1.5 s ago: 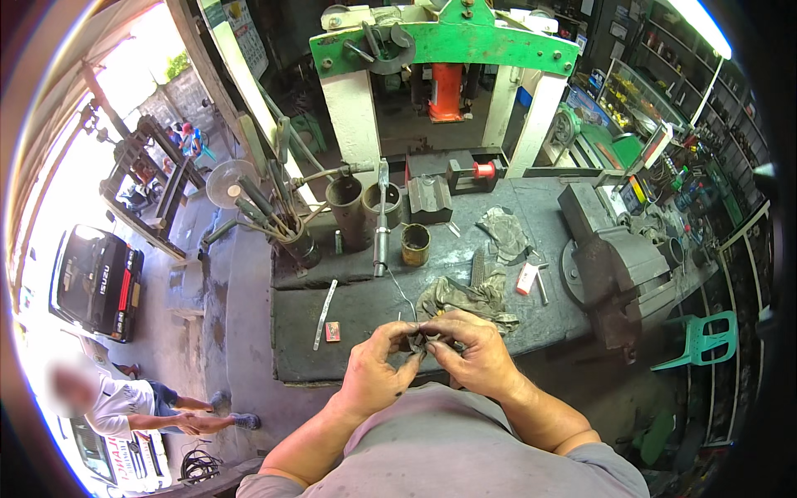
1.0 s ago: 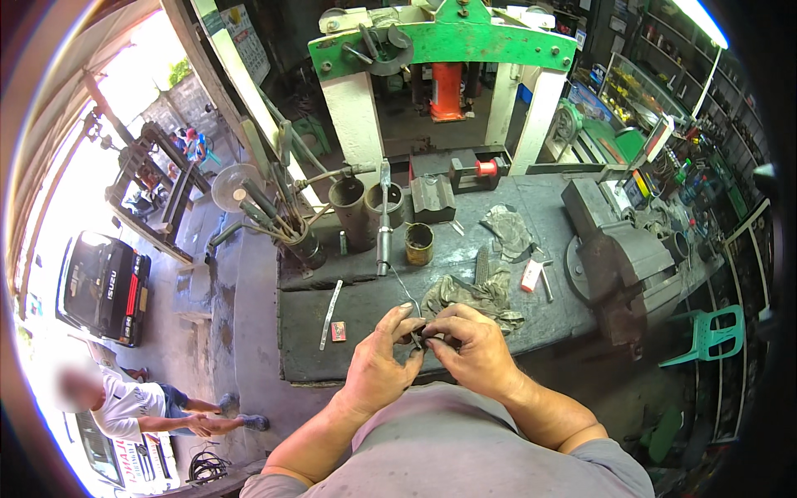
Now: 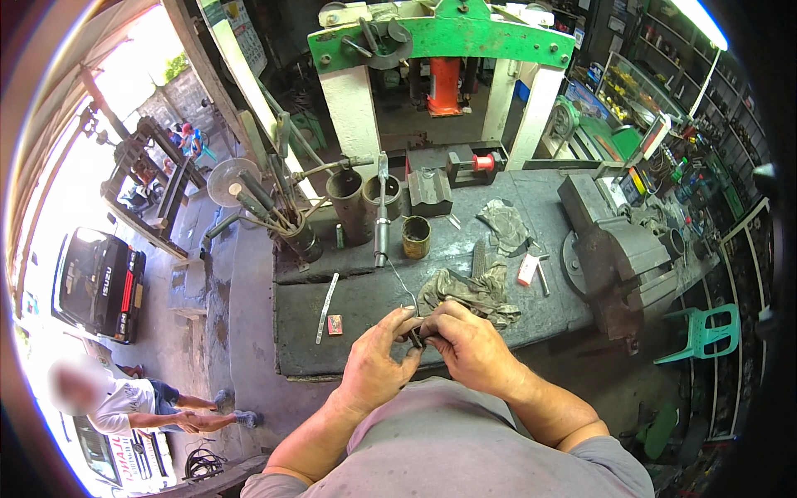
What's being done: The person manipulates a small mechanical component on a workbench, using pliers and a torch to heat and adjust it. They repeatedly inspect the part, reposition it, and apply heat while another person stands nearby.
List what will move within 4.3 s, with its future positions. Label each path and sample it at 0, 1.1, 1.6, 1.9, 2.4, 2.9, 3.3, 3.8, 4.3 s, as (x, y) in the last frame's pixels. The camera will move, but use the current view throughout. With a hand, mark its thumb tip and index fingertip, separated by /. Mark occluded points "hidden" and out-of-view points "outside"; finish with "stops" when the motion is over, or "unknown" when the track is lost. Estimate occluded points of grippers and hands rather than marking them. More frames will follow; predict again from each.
left hand: (415, 349)/(407, 306) (420, 347)/(415, 326) (399, 335)/(395, 324) (409, 339)/(400, 325) (411, 342)/(399, 323) (416, 352)/(406, 330) (403, 340)/(396, 322) (416, 352)/(406, 329) (416, 349)/(405, 327)
right hand: (436, 338)/(428, 332) (435, 343)/(418, 323) (423, 351)/(423, 341) (427, 352)/(430, 346) (432, 344)/(429, 335) (440, 351)/(434, 344) (435, 362)/(428, 354) (438, 350)/(432, 337) (443, 356)/(435, 344)

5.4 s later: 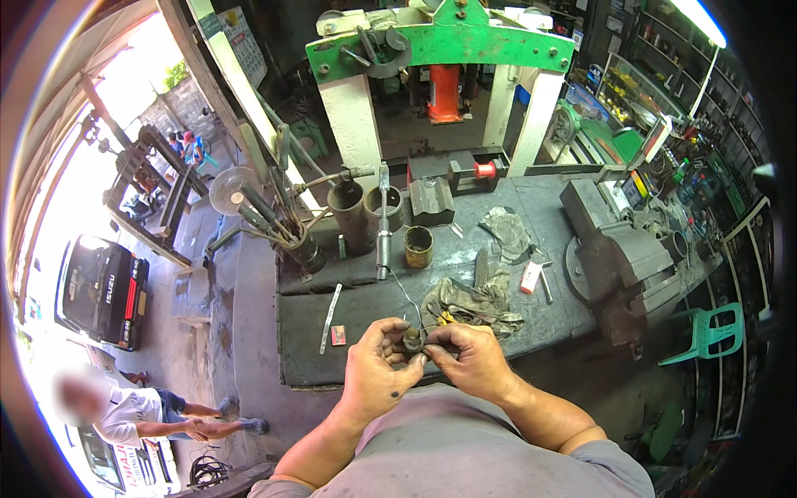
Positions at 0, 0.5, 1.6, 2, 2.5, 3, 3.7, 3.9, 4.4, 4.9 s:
small dark metal component: (413, 339) (411, 341) (419, 342) (419, 349) (434, 369) (426, 347) (421, 353) (421, 354) (416, 344) (420, 347)
left hand: (421, 356)/(406, 325) (419, 354)/(405, 320) (427, 354)/(414, 322) (421, 360)/(422, 338) (428, 366)/(405, 339) (428, 367)/(418, 336) (426, 371)/(417, 348) (424, 371)/(417, 343) (416, 365)/(407, 331) (422, 367)/(415, 339)
right hand: (428, 349)/(427, 340) (426, 342)/(420, 345) (431, 343)/(427, 348) (431, 347)/(432, 350) (449, 353)/(450, 355) (434, 346)/(429, 351) (426, 352)/(421, 358) (425, 350)/(419, 356) (429, 347)/(428, 347) (430, 349)/(428, 350)

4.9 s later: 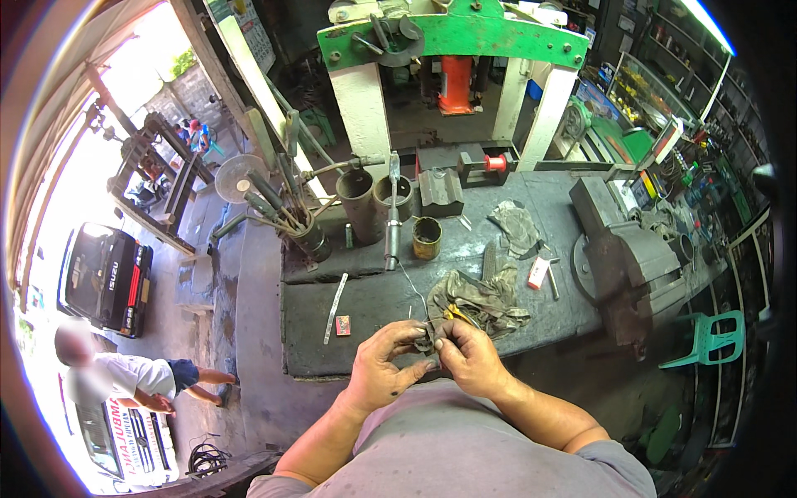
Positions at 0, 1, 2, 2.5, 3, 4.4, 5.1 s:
small dark metal component: (427, 340) (426, 334) (411, 353) (413, 350) (422, 344) (423, 353) (421, 354)
right hand: (436, 342)/(434, 343) (439, 333)/(435, 338) (422, 354)/(417, 361) (427, 353)/(426, 351) (431, 350)/(425, 351) (439, 368)/(439, 355) (435, 371)/(438, 360)

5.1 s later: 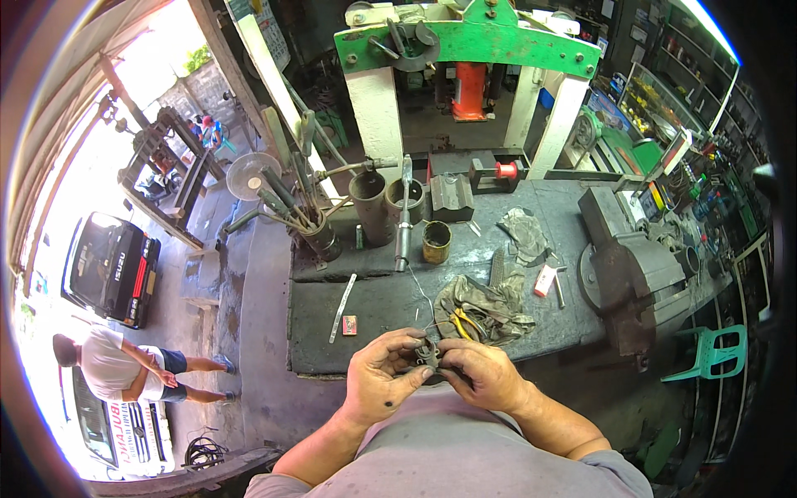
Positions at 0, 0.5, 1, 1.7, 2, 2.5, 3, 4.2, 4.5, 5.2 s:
small dark metal component: (427, 355) (428, 356) (427, 355) (433, 343) (428, 341) (430, 353) (432, 334) (418, 338) (410, 339) (341, 369)
left hand: (428, 372)/(420, 343) (428, 374)/(422, 345) (425, 374)/(422, 343) (432, 363)/(431, 329) (423, 357)/(420, 328) (417, 365)/(425, 336) (424, 348)/(427, 319) (415, 348)/(418, 327) (407, 348)/(409, 327) (342, 374)/(344, 360)
right hand: (440, 373)/(443, 361) (444, 376)/(445, 362) (445, 373)/(445, 359) (445, 348)/(439, 345) (438, 353)/(440, 343) (437, 364)/(434, 334) (436, 343)/(446, 321) (419, 351)/(429, 328) (414, 357)/(423, 328) (366, 199)/(369, 184)

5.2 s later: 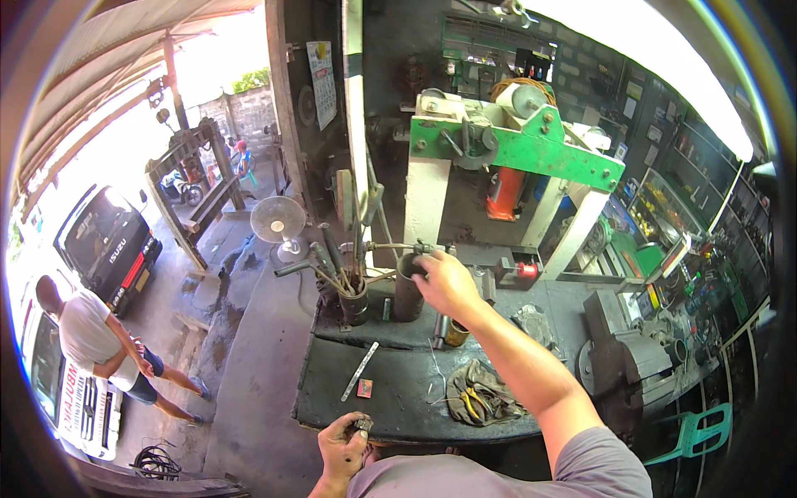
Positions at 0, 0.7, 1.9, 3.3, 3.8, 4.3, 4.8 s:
small dark metal component: (362, 426) (304, 418) (331, 404) (351, 425) (371, 396) (394, 412) (417, 410)
long metal soldering iron: (443, 311) (443, 311) (443, 296) (527, 316) (454, 297) stops
left hand: (362, 430)/(366, 418) (303, 424)/(305, 410) (328, 409)/(332, 397) (351, 430)/(354, 418) (371, 401)/(374, 386) (390, 419)/(391, 401) (414, 418)/(416, 398)
right hand: (417, 279)/(421, 266) (372, 250)/(374, 250) (438, 314)/(436, 320) (548, 347)/(547, 334) (447, 321)/(446, 321) (418, 413)/(414, 395) (425, 415)/(424, 403)

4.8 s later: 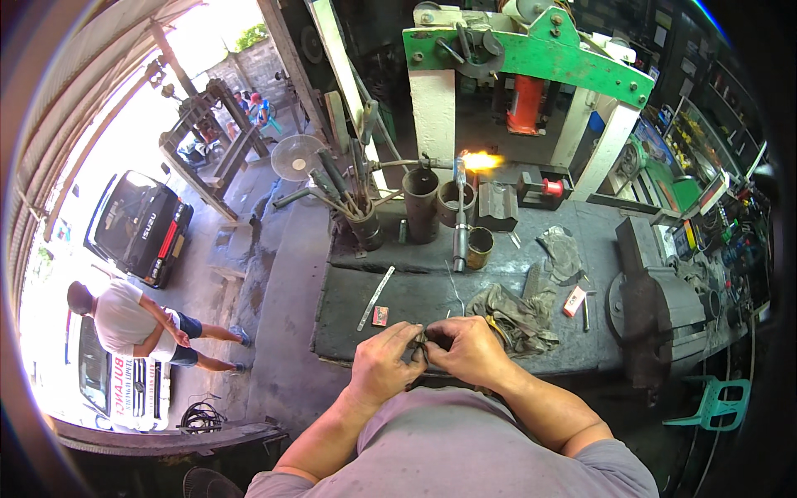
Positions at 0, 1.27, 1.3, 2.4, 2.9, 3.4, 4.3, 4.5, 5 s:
small dark metal component: (420, 340) (375, 320) (373, 319) (393, 348) (380, 345) (372, 345) (377, 398) (379, 402) (370, 378)
left hand: (417, 349)/(417, 326) (366, 326)/(377, 311) (364, 326)/(375, 314) (390, 350)/(394, 341) (380, 347)/(382, 339) (369, 344)/(373, 337) (374, 401)/(375, 389) (376, 406)/(376, 393) (366, 379)/(369, 370)
right hand: (427, 346)/(427, 333) (453, 348)/(452, 324) (455, 350)/(454, 327) (525, 327)/(530, 325) (526, 329)/(532, 325) (530, 328)/(539, 322) (518, 323)/(536, 306) (524, 323)/(535, 308) (524, 328)/(532, 320)

